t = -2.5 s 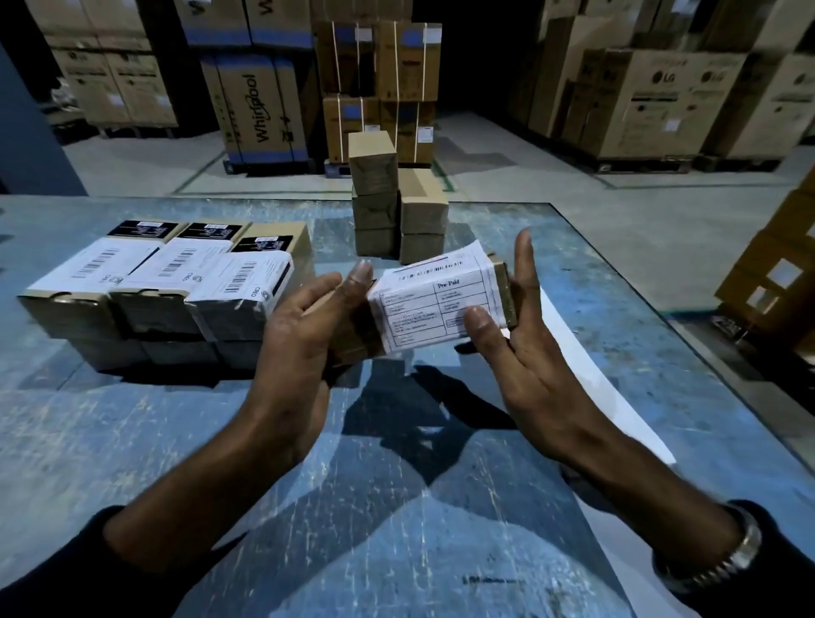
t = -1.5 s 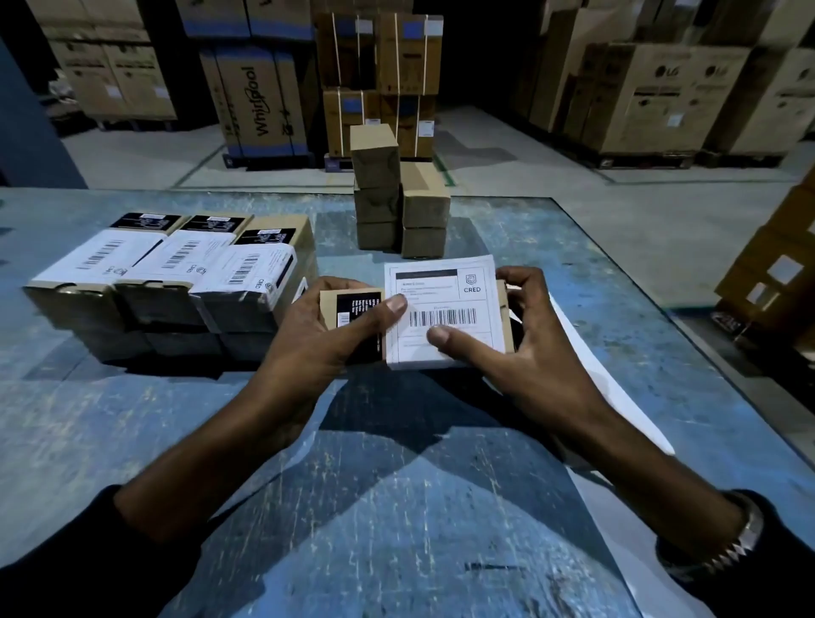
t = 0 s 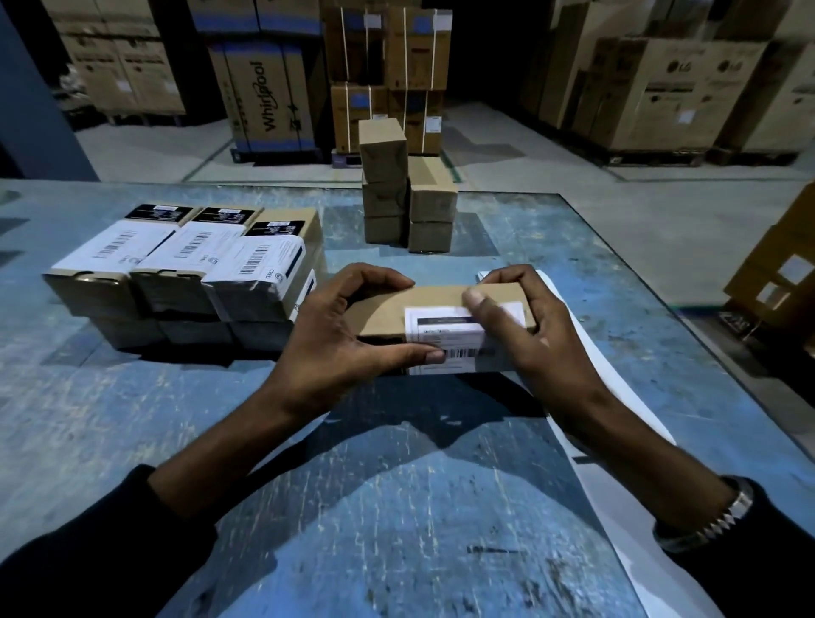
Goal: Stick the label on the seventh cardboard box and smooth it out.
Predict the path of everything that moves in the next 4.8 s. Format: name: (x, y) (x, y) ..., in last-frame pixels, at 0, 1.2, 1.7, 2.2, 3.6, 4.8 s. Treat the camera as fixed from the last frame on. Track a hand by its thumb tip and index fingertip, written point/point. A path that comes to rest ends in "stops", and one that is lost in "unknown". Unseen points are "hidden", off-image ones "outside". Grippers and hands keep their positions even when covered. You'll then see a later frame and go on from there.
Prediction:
small cardboard box with white shipping label: (436, 326) (445, 321) (400, 319) (421, 316) (434, 335) (408, 291)
left hand: (432, 351)/(403, 287) (455, 344)/(410, 266) (455, 306)/(327, 242) (421, 277)/(358, 248) (385, 279)/(386, 292) (456, 327)/(376, 246)
right hand: (463, 299)/(479, 293) (532, 262)/(489, 284) (480, 294)/(465, 302) (508, 281)/(488, 294) (484, 271)/(484, 302) (410, 392)/(427, 315)

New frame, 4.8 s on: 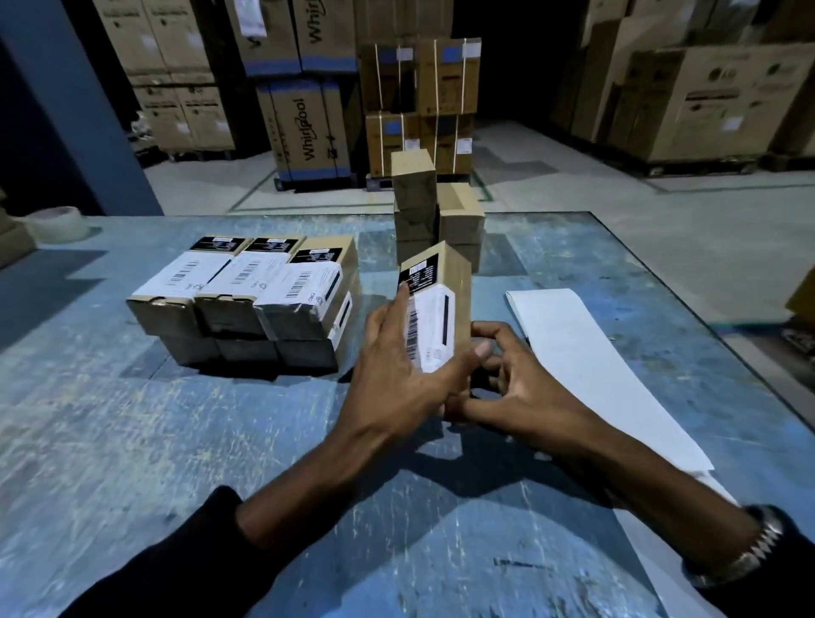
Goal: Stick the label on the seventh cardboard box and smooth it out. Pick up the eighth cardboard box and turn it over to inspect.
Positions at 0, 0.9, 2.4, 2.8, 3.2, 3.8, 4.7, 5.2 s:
small cardboard box with white shipping label: (436, 312) (315, 240) (200, 237) (198, 245) stops
small cardboard box with black sticker: (460, 212) (460, 212) (460, 212) (460, 212) (460, 212) (461, 210) (477, 393) (450, 414)
left hand: (481, 347)/(406, 271) (324, 295)/(298, 223) (221, 258)/(193, 216) (380, 308)/(376, 311) (424, 389)/(413, 351) (419, 391)/(422, 382) (415, 391)/(418, 374) (429, 430)/(416, 388)
right hand: (439, 408)/(455, 335) (423, 421)/(434, 388) (368, 371)/(379, 356) (398, 326)/(401, 327) (458, 237)/(486, 225) (449, 206)/(476, 202) (542, 327)/(509, 400) (523, 468)/(518, 416)

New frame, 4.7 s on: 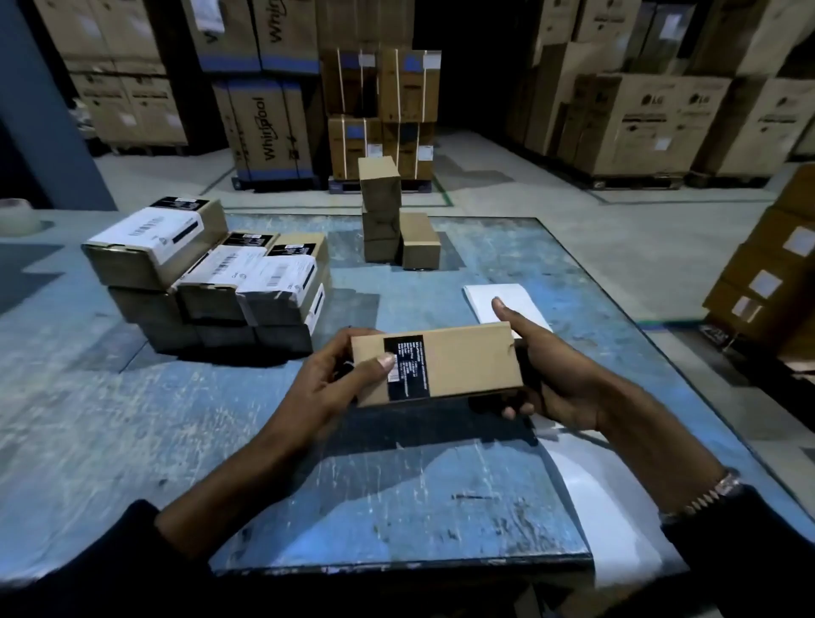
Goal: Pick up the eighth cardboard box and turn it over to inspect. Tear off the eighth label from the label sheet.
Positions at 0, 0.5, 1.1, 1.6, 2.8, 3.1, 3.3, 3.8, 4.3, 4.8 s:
small cardboard box with black sticker: (437, 364) (415, 383) (417, 397) (399, 397) stops
long white strip of label sheets: (567, 440) (567, 440) (567, 440) (585, 426) (556, 353) (559, 361) (556, 363) (586, 386) (614, 455) (619, 474)
white shipping label with barcode: hidden hidden hidden hidden (568, 412) (568, 412) (568, 412) (568, 412) (591, 465) (602, 485)
left hand: (385, 359)/(387, 347) (396, 391)/(385, 360) (431, 434)/(415, 387) (590, 521)/(580, 488) (572, 490)/(573, 469) (576, 493)/(572, 461) (576, 493)/(567, 459) (566, 484)/(561, 478) (574, 607)/(569, 591) (579, 588)/(581, 565)
right hand: (489, 307)/(463, 370) (473, 418)/(471, 383) (542, 386)/(533, 347) (590, 443)/(569, 416) (549, 208)/(541, 231) (501, 307)/(503, 290) (511, 304)/(506, 285) (577, 475)/(562, 445) (595, 547)/(587, 528) (609, 573)/(591, 545)

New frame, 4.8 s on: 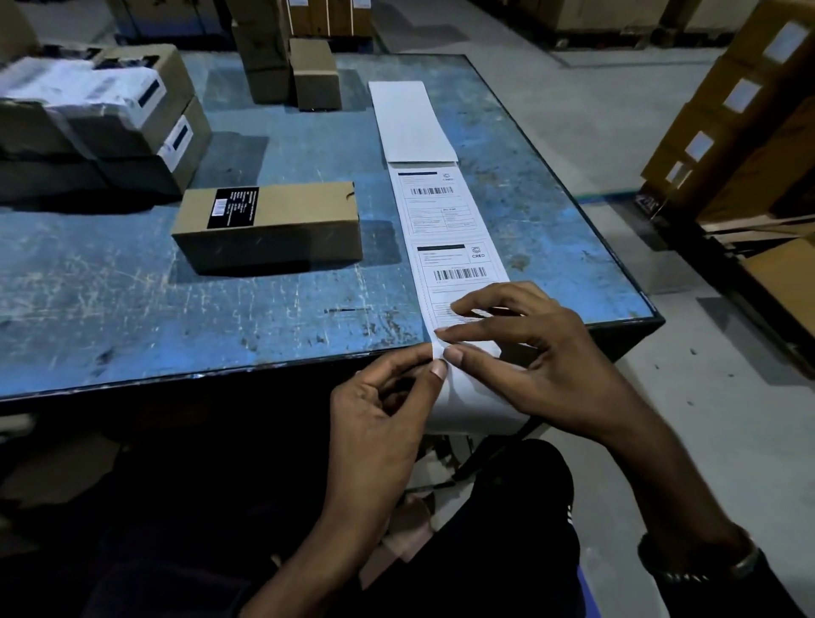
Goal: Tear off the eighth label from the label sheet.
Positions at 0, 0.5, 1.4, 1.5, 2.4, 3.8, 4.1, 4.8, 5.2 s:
long white strip of label sheets: (442, 242) (443, 242) (438, 238) (440, 238) (440, 233) (446, 235) (446, 234) (444, 213) (444, 213)
white shipping label with barcode: (463, 287) (467, 288) (464, 287) (462, 286) (490, 275) (530, 250) (548, 237) (592, 181) (477, 159)
left hand: (434, 369)/(438, 352) (445, 373)/(450, 356) (447, 358)/(444, 343) (452, 347)/(451, 325) (466, 312)/(451, 311) (487, 297)/(419, 171) (483, 298)/(425, 175) (484, 271)/(459, 194) (382, 115)/(412, 181)
right hand: (456, 352)/(446, 334) (457, 346)/(453, 346) (477, 290)/(479, 299) (477, 291)/(481, 301) (512, 236)/(506, 240) (590, 206)/(582, 220) (626, 197)/(615, 205) (666, 152)/(656, 161) (541, 120)/(551, 114)

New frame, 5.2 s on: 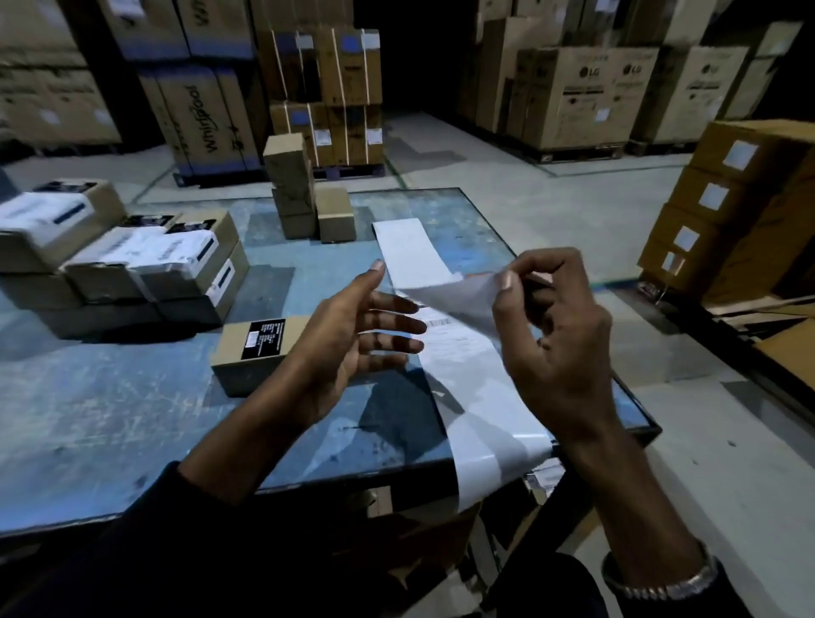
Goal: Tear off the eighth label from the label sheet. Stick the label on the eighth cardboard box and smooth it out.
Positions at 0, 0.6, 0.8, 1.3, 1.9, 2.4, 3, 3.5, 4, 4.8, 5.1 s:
white shipping label with barcode: (465, 299) (342, 268) (324, 291) (320, 311) (321, 328) (322, 332) (325, 340) (324, 346) stops
left hand: (387, 269)/(413, 314) (296, 244)/(303, 257) (292, 246)/(291, 262) (296, 265)/(302, 283) (302, 283)/(305, 300) (301, 282)/(303, 297) (304, 299)/(306, 307) (306, 302)/(308, 309) stops
right hand: (509, 278)/(516, 274) (337, 385)/(378, 306) (382, 308)/(395, 299) (363, 356)/(374, 329) (362, 371)/(363, 360) (368, 383)/(358, 374) (369, 388)/(357, 380) (368, 393)/(358, 386) stops

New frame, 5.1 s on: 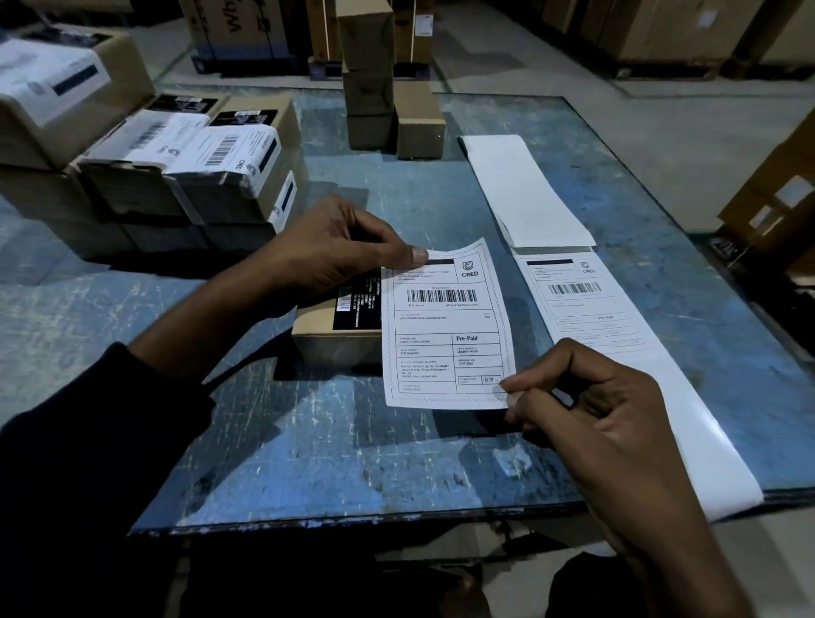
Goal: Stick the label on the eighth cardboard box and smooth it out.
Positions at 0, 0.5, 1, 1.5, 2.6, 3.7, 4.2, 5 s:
white shipping label with barcode: (446, 326) (451, 324) (443, 300) (427, 306) (427, 316) (453, 321) stops
left hand: (419, 259)/(409, 265) (418, 265)/(412, 269) (428, 238)/(398, 275) (408, 210)/(355, 280) (403, 208)/(371, 282) unknown
right hand: (509, 397)/(514, 401) (533, 425)/(530, 432) (392, 319)/(381, 265) (390, 301)/(406, 226) (414, 321)/(413, 259) (495, 325)/(476, 269) unknown

